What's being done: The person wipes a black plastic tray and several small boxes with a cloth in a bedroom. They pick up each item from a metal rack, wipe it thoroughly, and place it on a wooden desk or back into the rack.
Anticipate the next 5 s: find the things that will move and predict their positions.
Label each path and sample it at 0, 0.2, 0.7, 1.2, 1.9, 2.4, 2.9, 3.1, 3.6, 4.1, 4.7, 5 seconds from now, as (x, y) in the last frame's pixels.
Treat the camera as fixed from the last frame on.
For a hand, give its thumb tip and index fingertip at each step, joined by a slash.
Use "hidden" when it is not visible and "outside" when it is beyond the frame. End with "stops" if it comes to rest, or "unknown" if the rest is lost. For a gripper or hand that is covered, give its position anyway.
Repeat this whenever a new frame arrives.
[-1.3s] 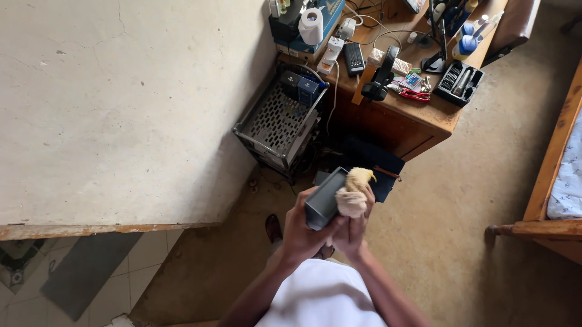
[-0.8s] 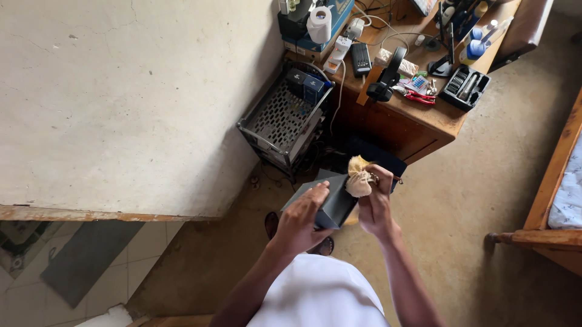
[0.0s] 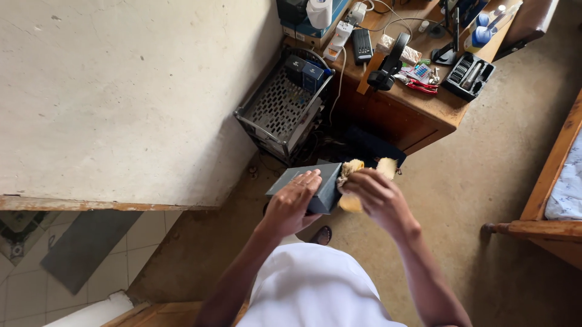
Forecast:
dark grey perfume box: (307, 186) (311, 185) (311, 184) (311, 190) (323, 191) (298, 192) (291, 177) (309, 175) (301, 184) (315, 208) (301, 184) (311, 177)
beige-yellow cloth: (356, 179) (343, 192) (339, 203) (337, 193) (350, 189) (333, 201) (333, 201) (352, 190) (333, 198) (322, 162) (332, 185) (341, 186)
left hand: (325, 210)/(318, 177) (324, 212)/(320, 176) (323, 209)/(326, 177) (324, 213)/(323, 181) (326, 192)/(312, 181) (283, 175)/(288, 167) (266, 162)/(281, 158) (276, 164)/(299, 155) (272, 168)/(303, 161) (299, 183)/(323, 186) (265, 165)/(299, 156) (293, 170)/(301, 162)
right hand: (349, 196)/(341, 191) (340, 211)/(330, 209) (333, 209)/(335, 202) (331, 200)/(332, 195) (339, 199)/(340, 194) (341, 215)/(336, 186) (330, 223)/(331, 190) (327, 219)/(352, 194) (327, 218)/(327, 202) (325, 182)/(323, 163) (337, 200)/(333, 180) (328, 201)/(335, 180)

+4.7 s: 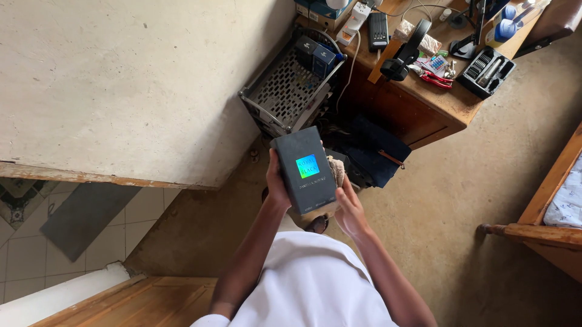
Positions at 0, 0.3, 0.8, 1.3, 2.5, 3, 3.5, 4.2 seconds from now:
dark grey perfume box: (306, 170) (316, 163) (329, 191) (309, 160) (306, 137) (315, 143) (310, 138) (292, 138)
beige-yellow cloth: (336, 173) (346, 174) (353, 150) (326, 172) (327, 147) (310, 192) (302, 183) (312, 108)
left hand: (270, 149)/(305, 141) (298, 156)/(307, 148) (321, 174)/(328, 181) (292, 150)/(320, 152) (299, 129)/(299, 102) (273, 109)/(299, 126) (292, 114)/(299, 116) (291, 141)/(294, 128)
right hand: (341, 188)/(338, 168) (332, 188)/(340, 168) (349, 166)/(342, 151) (331, 187)/(330, 165) (302, 154)/(327, 143) (338, 170)/(324, 164) (329, 155)/(314, 147) (308, 121)/(313, 108)

